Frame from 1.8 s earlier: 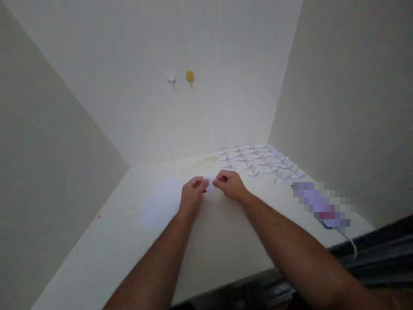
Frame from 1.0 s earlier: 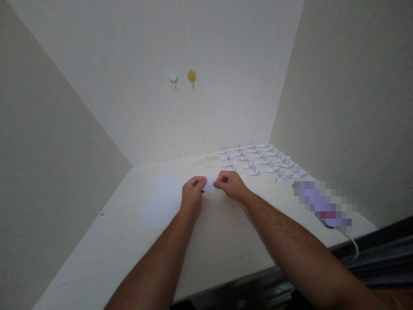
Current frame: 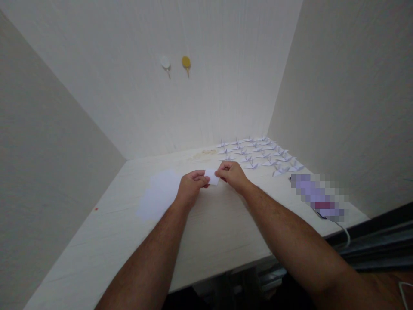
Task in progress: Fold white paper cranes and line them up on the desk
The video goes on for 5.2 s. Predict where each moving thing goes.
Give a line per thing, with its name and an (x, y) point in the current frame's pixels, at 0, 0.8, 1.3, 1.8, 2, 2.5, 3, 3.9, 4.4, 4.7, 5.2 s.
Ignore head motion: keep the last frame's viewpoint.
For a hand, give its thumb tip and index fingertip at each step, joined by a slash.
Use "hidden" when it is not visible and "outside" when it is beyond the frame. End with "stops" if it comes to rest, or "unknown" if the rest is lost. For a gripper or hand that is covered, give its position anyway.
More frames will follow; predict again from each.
left hand: (212, 178)/(209, 174) (209, 176)/(205, 177) (211, 175)/(208, 175) (211, 176)/(210, 174) (212, 178)/(210, 177) (208, 175)/(206, 176) (206, 174)/(207, 179) (206, 174)/(207, 177) (205, 177)/(206, 181) stops
right hand: (215, 173)/(220, 174) (209, 181)/(215, 181) (210, 178)/(215, 180) (211, 175)/(216, 179) (213, 173)/(216, 178) (213, 173)/(217, 178) (212, 173)/(218, 182) (212, 174)/(213, 173) (212, 174)/(211, 172) stops

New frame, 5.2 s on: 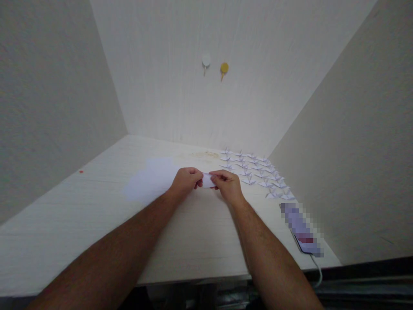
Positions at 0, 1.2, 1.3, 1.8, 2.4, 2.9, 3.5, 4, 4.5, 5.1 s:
left hand: (202, 176)/(202, 181) (202, 175)/(202, 179) (203, 175)/(202, 179) (204, 175)/(203, 179) (202, 175)/(203, 179) (204, 175)/(204, 179) (203, 174)/(203, 178) (211, 174)/(205, 178) stops
right hand: (211, 177)/(210, 174) (212, 180)/(213, 179) (213, 180)/(213, 179) (214, 181)/(212, 180) (214, 178)/(214, 176) (216, 179)/(215, 179) (212, 179)/(216, 177) (213, 178)/(217, 175) (213, 178)/(218, 170) (211, 176)/(215, 178)

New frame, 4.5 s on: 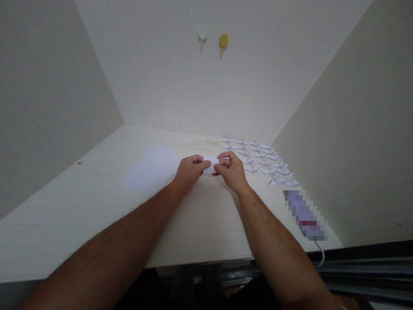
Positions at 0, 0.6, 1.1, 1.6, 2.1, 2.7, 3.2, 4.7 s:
right hand: (214, 166)/(218, 158) (212, 164)/(216, 167) (213, 165)/(217, 170) (213, 166)/(217, 171) (213, 166)/(218, 171) (213, 167)/(218, 170) (213, 167)/(219, 171) (217, 162)/(219, 157)

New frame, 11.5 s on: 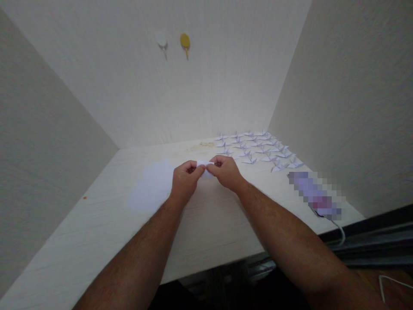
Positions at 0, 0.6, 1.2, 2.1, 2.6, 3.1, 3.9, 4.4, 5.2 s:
left hand: (205, 167)/(203, 171) (205, 168)/(203, 170) (204, 168)/(203, 170) (205, 170)/(203, 169) (205, 170)/(202, 169) (205, 170)/(202, 168) (205, 169)/(206, 166) (208, 174)/(204, 169) (209, 174)/(205, 171)

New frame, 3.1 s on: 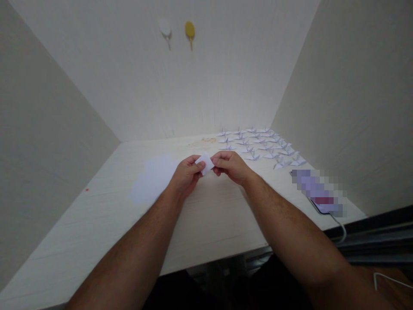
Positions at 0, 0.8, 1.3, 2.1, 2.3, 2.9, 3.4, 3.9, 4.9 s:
small folded white paper: (205, 164) (205, 165) (206, 168) (209, 169) (210, 169) (209, 171) (208, 168) (207, 164) (204, 162)
left hand: (207, 164)/(205, 163) (208, 164)/(208, 161) (210, 169)/(207, 164) (212, 169)/(207, 166) (212, 170)/(209, 166) (211, 170)/(208, 171) (209, 166)/(206, 169) (208, 164)/(206, 167) (203, 161)/(203, 166)

